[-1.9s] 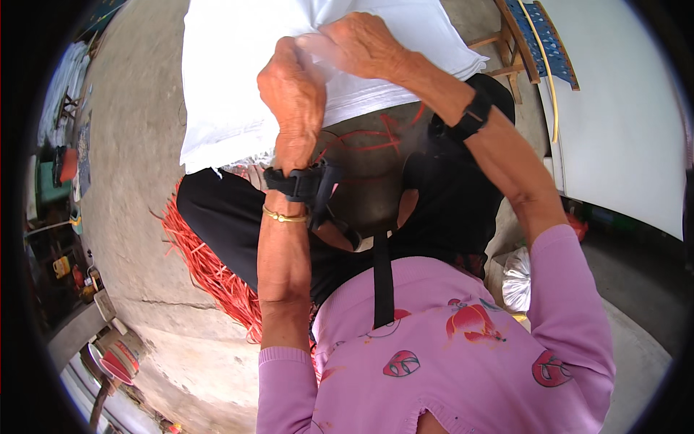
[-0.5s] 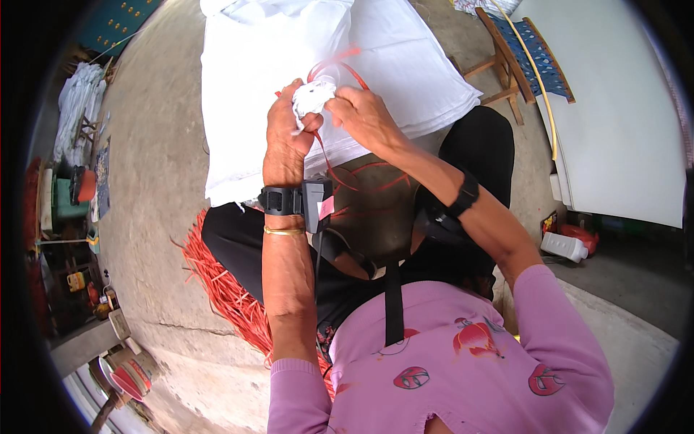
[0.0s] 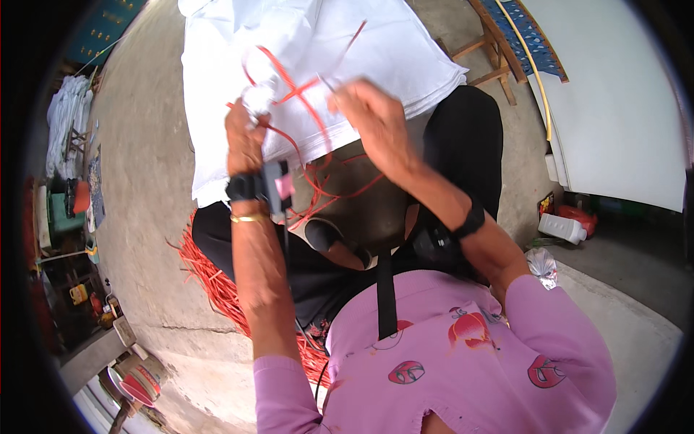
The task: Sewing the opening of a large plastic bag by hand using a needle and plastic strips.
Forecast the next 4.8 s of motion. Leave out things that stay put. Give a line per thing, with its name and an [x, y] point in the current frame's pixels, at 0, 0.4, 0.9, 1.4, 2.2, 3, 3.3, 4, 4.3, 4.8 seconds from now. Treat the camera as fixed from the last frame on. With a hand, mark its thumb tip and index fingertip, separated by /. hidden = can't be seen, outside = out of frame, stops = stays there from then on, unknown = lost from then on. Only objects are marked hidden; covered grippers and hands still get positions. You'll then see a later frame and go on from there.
white woven plastic bag: [249, 38] [255, 8] outside outside outside hidden hidden hidden hidden hidden
long yellow bamboo stick: [531, 56] [531, 56] [531, 56] [537, 46] outside [278, 36] [301, 59] stops
large metal needle: [329, 85] hidden hidden hidden hidden hidden hidden hidden [337, 104] [358, 124]
red plastic strip: [298, 92] [416, 151] [353, 157] [334, 133] [197, 1] hidden hidden hidden hidden hidden
red plastic strip: hidden hidden hidden hidden [298, 109] [301, 172] [309, 184] [337, 171] [344, 183] [344, 179]
left hand: [250, 90]/[256, 90] [224, 117]/[222, 123] [234, 120]/[223, 126] [187, 97]/[189, 102] [304, 92]/[312, 88] [253, 111]/[271, 107] [240, 111]/[261, 103] [276, 107]/[285, 101] [309, 116]/[312, 116] [328, 124]/[331, 130]
right hand: [340, 97]/[338, 112] [519, 163]/[518, 186] [552, 140]/[554, 149] [576, 185]/[573, 193] outside [388, 34]/[406, 27] [288, 156]/[306, 153] [321, 144]/[333, 158] [344, 101]/[340, 118] [339, 117]/[347, 122]

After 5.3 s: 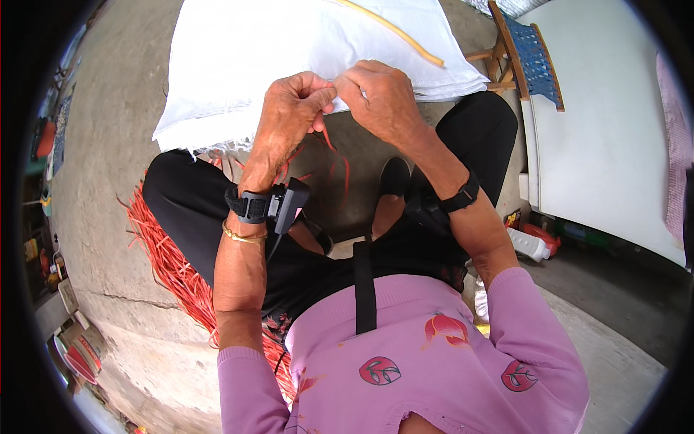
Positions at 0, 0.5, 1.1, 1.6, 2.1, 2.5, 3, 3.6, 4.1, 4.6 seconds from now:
large metal needle: [363, 94] hidden hidden [357, 60] [373, 56] [396, 23] [368, 47] [364, 62] [364, 76] [359, 84]
red plastic strip: [334, 150] [342, 151] [345, 150] [331, 147] [369, 118] [382, 102] [401, 131] [395, 150] [403, 150] [405, 155]
left hand: [333, 88]/[332, 97] [332, 88]/[332, 93] [327, 81]/[330, 81] [290, 59]/[292, 60] [295, 61]/[299, 61] [282, 58]/[288, 59] [293, 59]/[301, 65] [299, 60]/[304, 67] [323, 83]/[315, 83] [330, 90]/[325, 85]
right hand: [346, 81]/[354, 90] [348, 88]/[356, 98] [344, 86]/[348, 94] [321, 96]/[320, 92] [376, 46]/[350, 75] [398, 32]/[380, 58] [372, 59]/[386, 55] [365, 71]/[379, 62] [368, 81]/[374, 78] [371, 88]/[380, 96]

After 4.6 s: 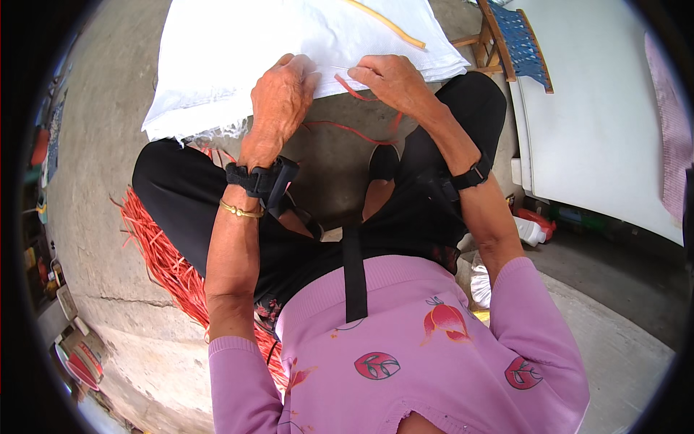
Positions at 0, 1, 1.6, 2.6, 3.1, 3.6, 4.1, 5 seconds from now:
long yellow bamboo stick: [362, 5] [362, 5] [362, 5] [362, 5] [362, 5] [362, 5] [362, 5] outside
large metal needle: [342, 68] [338, 68] [336, 65] [338, 69] [338, 69] [339, 69] [349, 35] [387, 42]
red plastic strip: [390, 136] [364, 137] [361, 138] [362, 138] [363, 139] [364, 139] [383, 117] [391, 90]
left hand: [314, 74]/[308, 70] [308, 69]/[304, 70] [312, 71]/[307, 70] [314, 71]/[309, 70] [314, 71]/[308, 69] [314, 70]/[307, 70] [301, 60]/[297, 60] [323, 77]/[315, 67]
right hand: [354, 71]/[363, 80] [356, 69]/[370, 81] [352, 71]/[364, 78] [349, 74]/[364, 81] [346, 79]/[366, 83] [344, 79]/[364, 82] [360, 51]/[373, 66] [397, 48]/[414, 53]

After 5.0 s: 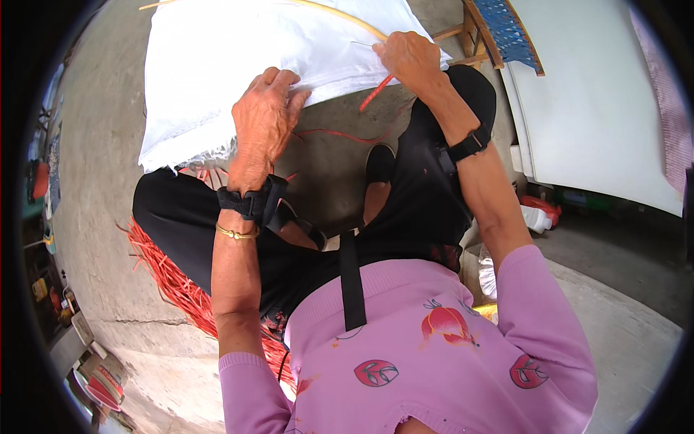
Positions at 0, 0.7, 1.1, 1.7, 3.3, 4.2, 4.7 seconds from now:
white woven plastic bag: [266, 49] [266, 49] [266, 49] [266, 49] [274, 24] [258, 12] [248, 28]
long yellow bamboo stick: [298, 2] [296, 1] [301, 2] [318, 3] outside stops
large metal needle: [367, 44] [368, 42] [366, 32] [382, 26] [363, 19] [346, 6] [319, 28]
red plastic strip: [376, 92] [379, 88] [383, 72] [393, 66] [394, 108] [395, 105] [380, 117]
left hand: [303, 90]/[295, 81] [312, 82]/[303, 81] [309, 81]/[306, 80] [301, 77]/[300, 75] [307, 54]/[297, 44] [297, 19]/[308, 24] [296, 28]/[315, 38]
right hand: [377, 49]/[396, 51] [378, 49]/[394, 52] [372, 34]/[397, 36] [390, 31]/[408, 34] [387, 36]/[388, 24] [365, 29]/[370, 18] [334, 47]/[333, 38]

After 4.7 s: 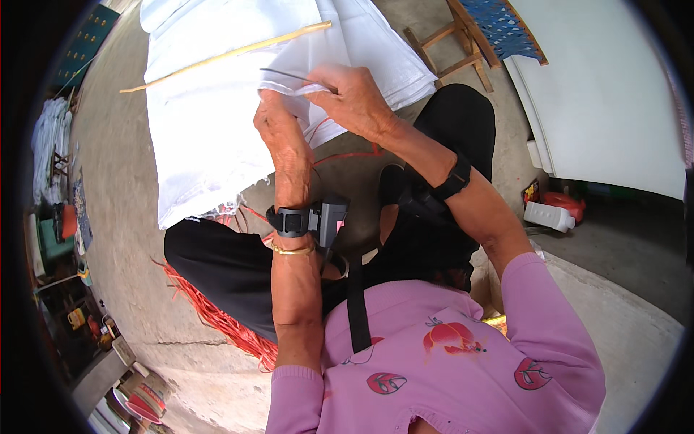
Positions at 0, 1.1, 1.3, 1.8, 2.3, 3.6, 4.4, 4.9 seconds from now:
large metal needle: [293, 75] [289, 92] [289, 89] [288, 91] [291, 98] [292, 99] [290, 84] [286, 81]
left hand: [269, 83]/[294, 83] [280, 96]/[295, 95] [278, 97]/[293, 94] [285, 94]/[295, 94] [289, 99]/[299, 95] [297, 105]/[304, 101] [284, 97]/[292, 101] [278, 92]/[292, 86]
right hand: [312, 91]/[310, 81] [311, 103]/[311, 90] [309, 102]/[311, 89] [310, 102]/[311, 90] [310, 106]/[311, 93] [314, 106]/[313, 94] [314, 97]/[316, 90] [302, 89]/[313, 95]

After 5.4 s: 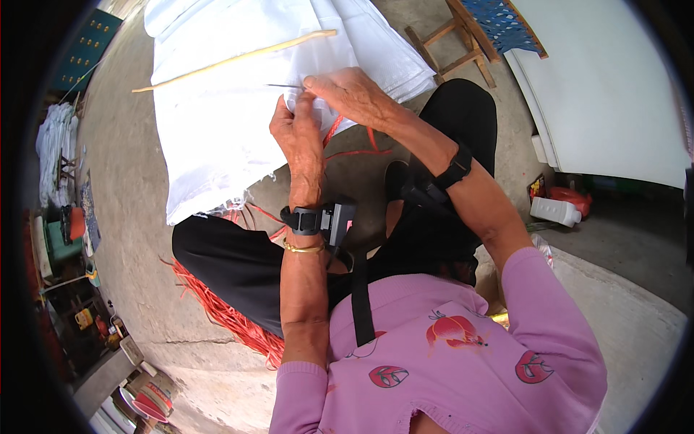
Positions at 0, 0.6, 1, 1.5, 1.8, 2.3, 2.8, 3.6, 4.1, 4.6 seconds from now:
white woven plastic bag: [233, 98] [231, 99] [230, 98] [226, 90] [212, 103] [207, 110] [210, 106] [209, 101] [218, 104] [207, 106]
large metal needle: [293, 87] [317, 90] [290, 75] [307, 93] [257, 86] [255, 100] [254, 112] [245, 112] [240, 113] [226, 112]
red plastic strip: [372, 141] [388, 142] [376, 131] [349, 114] [336, 138] [351, 133] [350, 128] [352, 155] [328, 144] [320, 143]
left hand: [304, 91]/[310, 91] [288, 101]/[291, 97] [325, 102]/[314, 78] [272, 117]/[269, 99] [292, 103]/[288, 92] [268, 116]/[266, 107] [210, 156]/[204, 139] [244, 123]/[240, 114] [202, 170]/[159, 170] [251, 124]/[250, 122]
right hand: [315, 92]/[315, 92] [338, 84]/[361, 87] [306, 66]/[333, 92] [325, 85]/[362, 81] [275, 74]/[313, 97] [266, 97]/[305, 104] [267, 103]/[315, 90] [266, 125]/[280, 112] [252, 113]/[296, 98] [234, 119]/[268, 103]

